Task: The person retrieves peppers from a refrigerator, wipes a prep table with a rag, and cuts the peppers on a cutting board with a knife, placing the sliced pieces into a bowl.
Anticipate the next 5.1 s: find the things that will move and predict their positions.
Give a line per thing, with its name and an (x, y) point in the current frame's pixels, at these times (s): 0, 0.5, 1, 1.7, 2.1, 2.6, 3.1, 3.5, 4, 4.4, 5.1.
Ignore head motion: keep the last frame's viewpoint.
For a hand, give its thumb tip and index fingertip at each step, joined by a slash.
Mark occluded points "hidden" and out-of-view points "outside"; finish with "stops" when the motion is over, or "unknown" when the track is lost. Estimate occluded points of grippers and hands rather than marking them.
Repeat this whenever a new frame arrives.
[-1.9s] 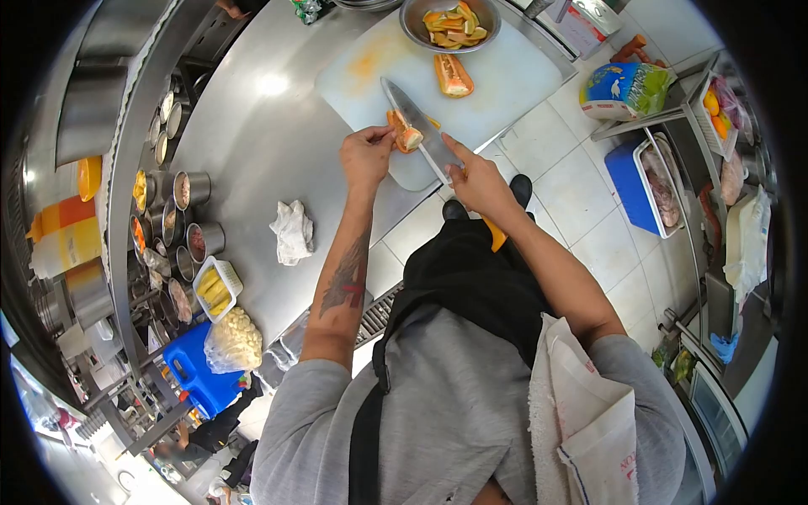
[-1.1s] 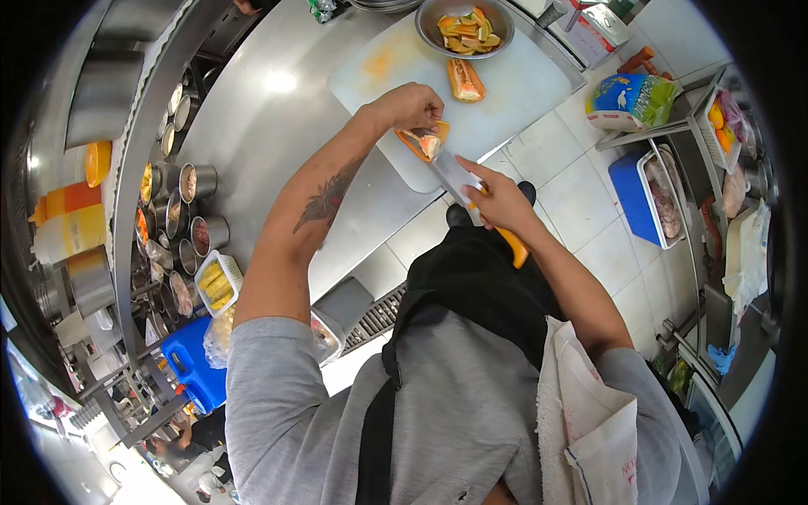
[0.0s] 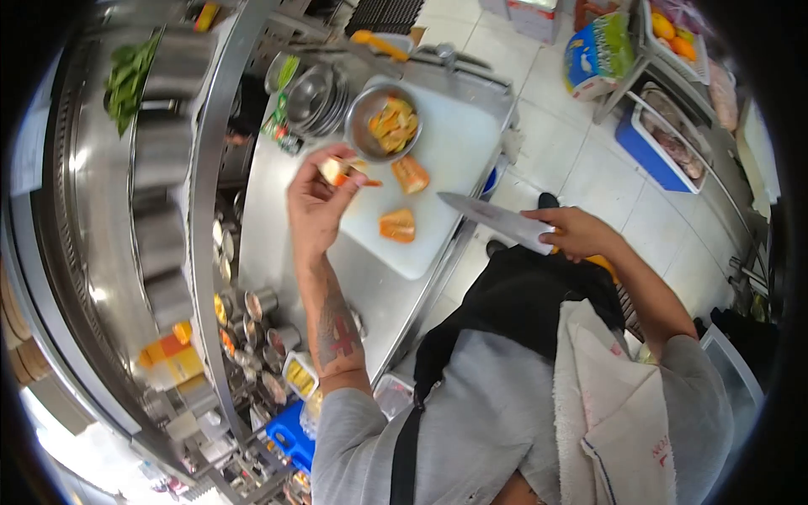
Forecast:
chef's knife with orange handle: (515, 227) (540, 212) (460, 226) (431, 252) (428, 251) (430, 269) (429, 265) (471, 255) (444, 234) (509, 241) (454, 261)
orange pepper section: (398, 226) (398, 226) (401, 232) (398, 240) (395, 242) (395, 243) (395, 240) (403, 234) (359, 141) hidden hidden
orange pepper section: (409, 174) (409, 174) (409, 174) (409, 174) (409, 174) (409, 174) (409, 174) (409, 174) (409, 174) (411, 190) (408, 224)
left hand: (361, 177)/(343, 145) (424, 15)/(407, 3) (398, 239)/(394, 224) (393, 255)/(388, 244) (395, 264)/(389, 250) (390, 266)/(389, 254) (394, 265)/(388, 259) (418, 234)/(403, 222) (349, 136)/(342, 134) (402, 207)/(409, 184) (408, 234)/(394, 224)
right hand: (546, 238)/(525, 212) (563, 224)/(549, 206) (495, 252)/(499, 243) (456, 265)/(457, 254) (459, 272)/(455, 257) (462, 286)/(458, 270) (453, 280)/(454, 268) (489, 276)/(489, 272) (452, 250)/(456, 241) (524, 264)/(528, 257) (474, 281)/(463, 247)

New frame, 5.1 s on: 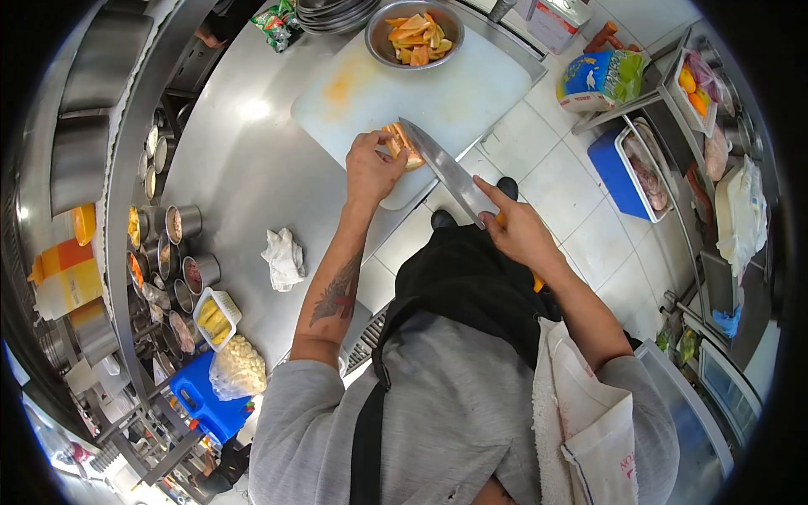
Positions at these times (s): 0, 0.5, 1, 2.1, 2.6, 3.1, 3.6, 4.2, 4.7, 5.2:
chef's knife with orange handle: (463, 191) (441, 177) (415, 165) (423, 181) (412, 187) (470, 149) outside (476, 143) (475, 154) (519, 127)
orange pepper section: (403, 145) (393, 146) (388, 150) (392, 154) (393, 157) (394, 154) (394, 154) (397, 152) (396, 144) (642, 159)
pale pepper core: hidden hidden hidden hidden hidden (421, 114) outside hidden hidden hidden
left hand: (407, 152)/(391, 138) (384, 146)/(380, 140) (380, 157)/(376, 155) (408, 144)/(388, 131) (408, 148)/(391, 136) (392, 75)/(392, 57) outside (378, 162)/(385, 138) (374, 169)/(381, 156) (662, 159)/(656, 148)
right hand: (483, 217)/(477, 177) (453, 194)/(449, 161) (431, 184)/(425, 150) (434, 192)/(423, 158) (419, 198)/(407, 166) (488, 161)/(468, 122) (595, 1)/outside (515, 189)/(512, 162) (503, 186)/(514, 179) (528, 187)/(526, 181)

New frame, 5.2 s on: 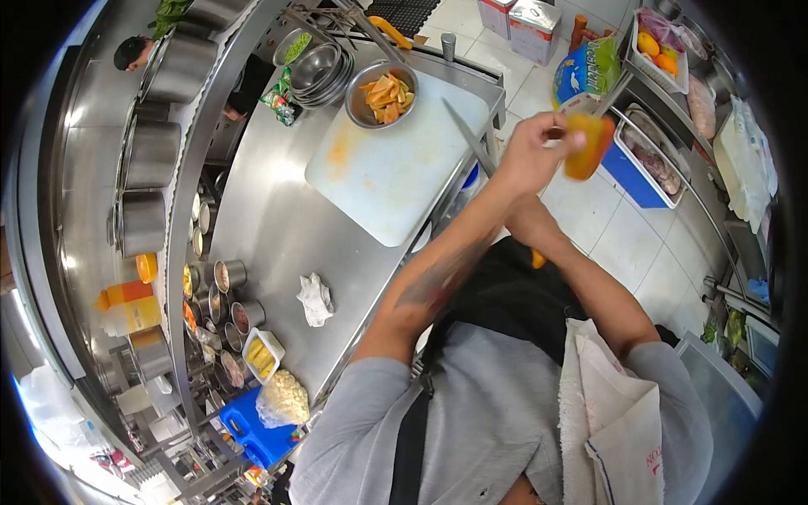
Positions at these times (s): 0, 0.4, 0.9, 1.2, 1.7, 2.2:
chef's knife with orange handle: (480, 154) (470, 194) (430, 191) (410, 207) (403, 207) (410, 222)
orange pepper section: (586, 145) (529, 128) (380, 187) (392, 190) stops
left hand: (582, 137)/(578, 130) (535, 120)/(530, 113) (366, 203)/(360, 194) (371, 204)/(367, 194) (371, 215)/(366, 205) (370, 220)/(367, 212)
right hand: (498, 205)/(499, 201) (507, 236)/(505, 229) (458, 212)/(463, 202) (442, 219)/(443, 207) (431, 223)/(436, 213) (438, 235)/(438, 226)

